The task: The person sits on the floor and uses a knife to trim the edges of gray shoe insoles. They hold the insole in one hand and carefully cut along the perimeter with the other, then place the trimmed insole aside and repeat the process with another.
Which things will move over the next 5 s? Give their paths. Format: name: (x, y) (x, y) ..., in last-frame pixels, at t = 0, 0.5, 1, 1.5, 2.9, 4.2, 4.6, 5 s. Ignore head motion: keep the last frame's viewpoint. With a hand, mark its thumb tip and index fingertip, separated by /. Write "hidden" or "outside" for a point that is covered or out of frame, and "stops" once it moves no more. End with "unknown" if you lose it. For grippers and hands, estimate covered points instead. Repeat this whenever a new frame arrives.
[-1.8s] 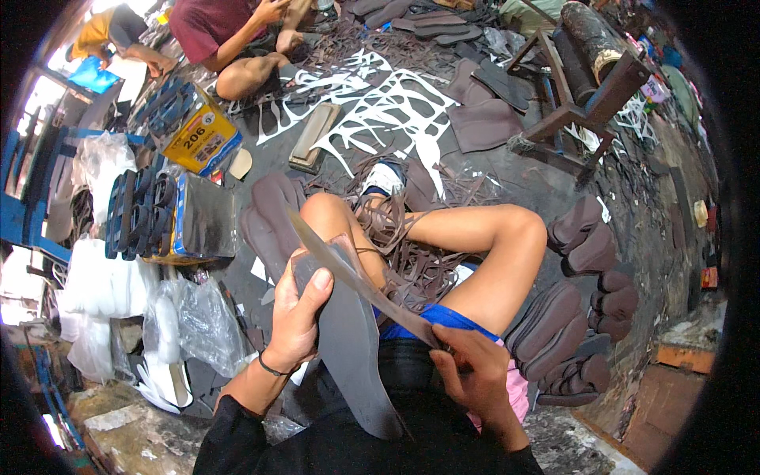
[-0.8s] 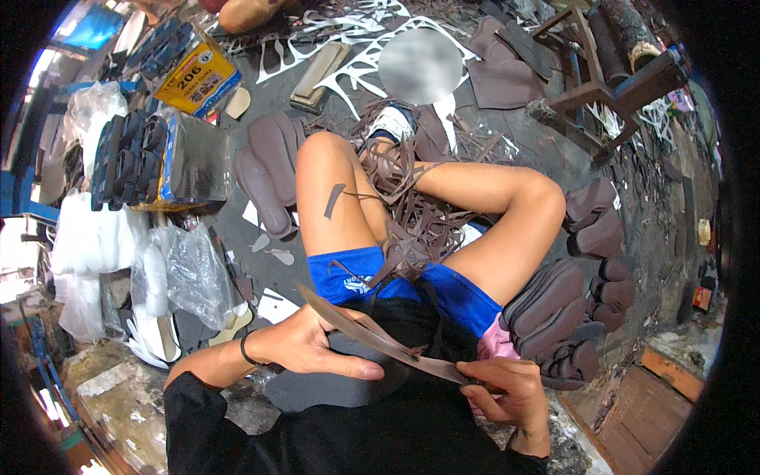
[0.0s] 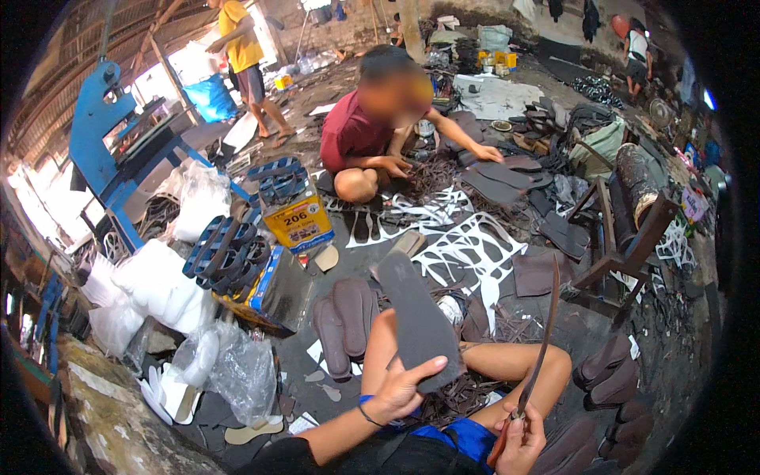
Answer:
long curved knife with orange handle: (541, 350) (478, 409) (450, 397) (476, 329) (537, 388) (431, 412) (438, 407) (522, 377)
gray and brown insole: (418, 318) (438, 348) (418, 375) (431, 417) (444, 333) (410, 385) (403, 383) (477, 366)
left hand: (438, 355)/(427, 325) (453, 356)/(463, 354) (428, 396)/(436, 393) (430, 420)/(438, 394) (399, 330)/(410, 322) (416, 417)/(425, 405) (416, 421)/(420, 401) (460, 414)/(469, 387)
right hand: (516, 420)/(521, 402) (489, 464)/(501, 454) (466, 439)/(473, 430) (459, 389)/(465, 377) (535, 399)/(537, 386) (453, 459)/(460, 451) (440, 425)/(444, 418) (482, 416)/(481, 410)

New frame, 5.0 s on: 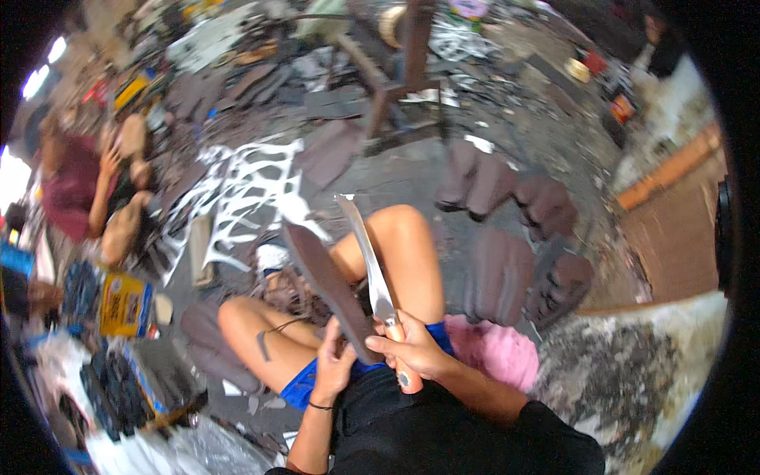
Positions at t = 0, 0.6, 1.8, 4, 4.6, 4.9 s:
long curved knife with orange handle: (373, 267) (574, 301) (351, 102) hidden (389, 193) (391, 256)
gray and brown insole: (330, 289) (490, 269) hidden hidden hidden hidden
gray and brown insole: hidden hidden (304, 158) (315, 349) (276, 315) (256, 327)
gray and brown insole: hidden hidden (306, 119) (343, 276) (315, 246) (315, 246)
left hand: (356, 344)/(341, 311) (306, 316)/(304, 302) (297, 284)/(299, 276) (318, 365)/(317, 349) (190, 356)/(146, 362) (230, 336)/(238, 319)
right hand: (370, 335)/(370, 324) (564, 289)/(559, 293) (331, 152)/(337, 154) (299, 300)/(304, 294) (349, 285)/(354, 282) (343, 358)/(346, 350)

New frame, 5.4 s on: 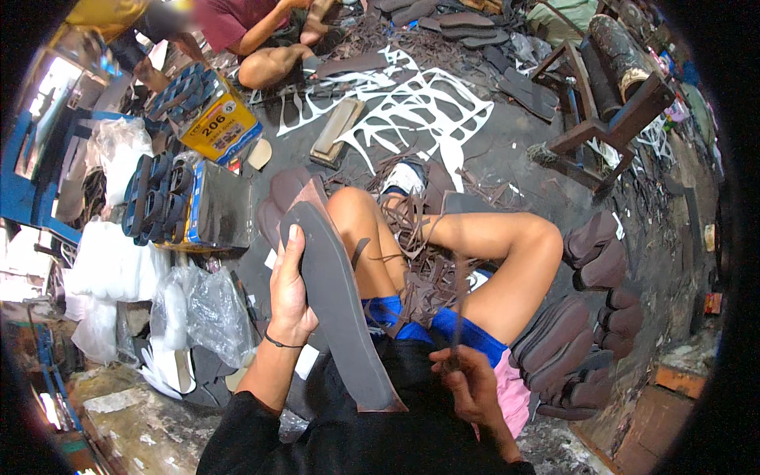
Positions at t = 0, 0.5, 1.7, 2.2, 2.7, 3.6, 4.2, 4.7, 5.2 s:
long curved knife with orange handle: (458, 315) (375, 370) (434, 261) (402, 353) (403, 317) (434, 307) (385, 282) (384, 256) (440, 171)
gray and brown insole: (338, 303) (339, 327) (333, 298) (344, 376) (376, 383) (362, 228) (371, 273) (374, 289) (398, 304)
left hand: (290, 229)/(316, 228) (292, 255)/(316, 254) (323, 248)/(327, 204) (360, 365)/(368, 312) (389, 375)/(401, 327) (371, 247)/(372, 227) (378, 345)/(388, 307) (373, 370)/(396, 338) (401, 379)/(403, 331)
right hand: (450, 373)/(453, 344) (444, 403)/(445, 378) (444, 277)/(442, 257) (475, 396)/(477, 373) (454, 356)/(453, 335) (469, 376)/(480, 354) (440, 356)/(449, 326) (429, 325)/(446, 300) (420, 280)/(424, 267)

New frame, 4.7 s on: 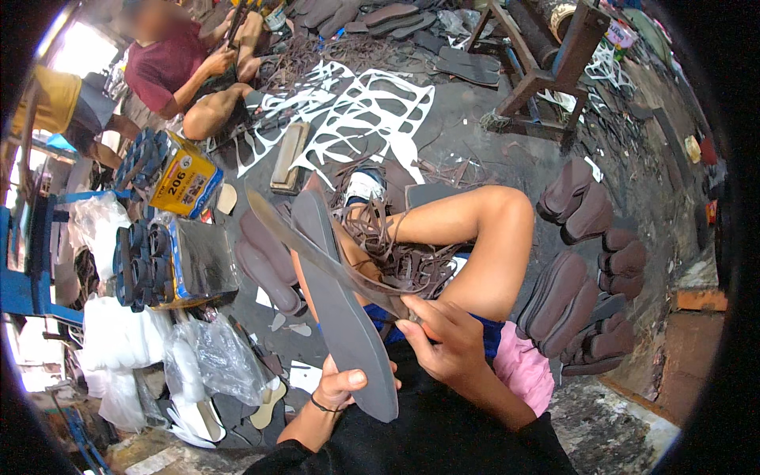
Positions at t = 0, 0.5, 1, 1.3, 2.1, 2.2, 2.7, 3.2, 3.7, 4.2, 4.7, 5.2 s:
long curved knife with orange handle: (338, 271) (369, 175) (530, 173) (535, 216) (356, 324) (356, 325) (350, 321) (408, 249) (404, 250) (399, 319) (392, 309) (292, 328)
gray and brown insole: (342, 303) (369, 312) (367, 331) (366, 334) (316, 358) (318, 359) (357, 379) (385, 290) (363, 262) (358, 289) (362, 286) (330, 263)
left hand: (358, 379)/(378, 344) (395, 381)/(387, 334) (348, 275)/(343, 259) (352, 278)/(340, 261) (274, 299)/(294, 280) (282, 312)/(303, 287) (364, 352)/(372, 321) (404, 281)/(386, 241) (367, 248)/(391, 240) (370, 302)/(381, 291) (386, 313)/(376, 288) (328, 307)/(355, 271)
right hand: (402, 325)/(409, 297) (377, 284)/(381, 271) (415, 224)/(403, 262) (390, 304)/(396, 324) (422, 360)/(427, 336) (427, 360)/(431, 336) (467, 367)/(468, 331) (454, 285)/(427, 262) (449, 316)/(459, 291) (454, 372)/(461, 355) (401, 339)/(408, 320) (366, 346)/(351, 320)

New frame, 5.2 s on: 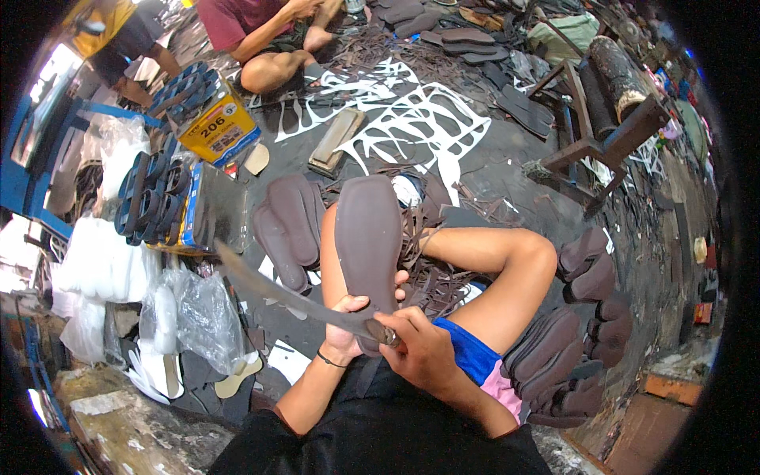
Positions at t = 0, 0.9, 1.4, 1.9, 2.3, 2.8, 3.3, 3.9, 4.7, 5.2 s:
long curved knife with orange handle: (315, 309) (558, 369) (552, 333) (521, 216) (430, 284) (387, 322) (424, 336) (508, 258) (459, 313) (402, 319)
gray and brown insole: (369, 255) (550, 353) (554, 345) (554, 345) (554, 345) hidden hidden hidden hidden hidden
gray and brown insole: (465, 217) (465, 217) (467, 219) (447, 210) (370, 314) (364, 352) (409, 385) (422, 300) (418, 266) (383, 288)
left hand: (361, 298)/(394, 270) (434, 228)/(434, 214) (444, 216)/(451, 203) (456, 283)/(449, 248) (344, 234)/(349, 221) (353, 295)/(364, 274) (430, 366)/(409, 324) (478, 302)/(477, 263) (429, 263)/(440, 256) (379, 304)/(394, 312)
right hand: (384, 346)/(381, 317) (541, 372)/(540, 376) (527, 355)/(534, 356) (478, 290)/(488, 277) (450, 351)/(462, 334) (448, 373)/(464, 354) (516, 394)/(531, 368) (527, 297)/(509, 257) (478, 383)/(493, 367) (434, 371)/(441, 355)

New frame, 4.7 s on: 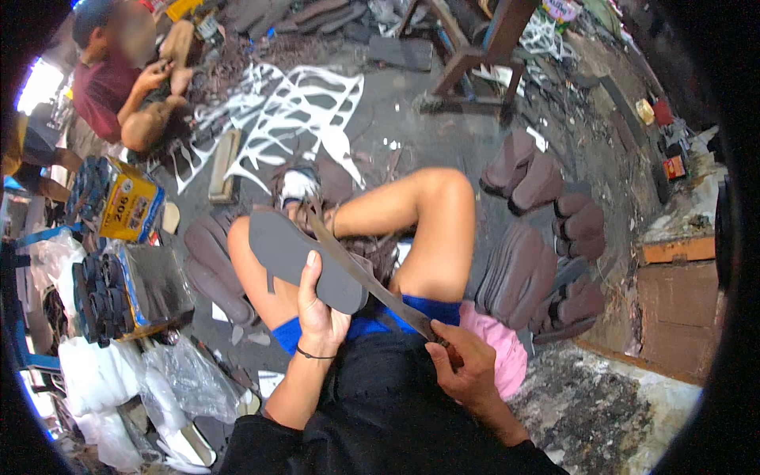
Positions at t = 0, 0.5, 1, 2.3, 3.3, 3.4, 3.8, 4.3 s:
long curved knife with orange handle: (374, 285) (321, 314) (305, 295) (282, 295) (314, 373) (306, 373) (413, 181) (389, 299)
gray and brown insole: (303, 261) (294, 292) (287, 298) (269, 360) (304, 424) (308, 426) (211, 177) (305, 254)
left hand: (312, 253)/(324, 239) (299, 308)/(319, 308) (287, 310)/(318, 319) (224, 302)/(232, 277) (337, 416)/(338, 379) (344, 424)/(346, 384) (216, 257)/(206, 236) (319, 259)/(337, 248)
right hand: (429, 346)/(437, 324) (376, 352)/(377, 333) (359, 327)/(361, 307) (360, 332)/(355, 308) (400, 391)/(390, 372) (386, 391)/(375, 371) (437, 291)/(423, 272) (432, 353)/(438, 334)

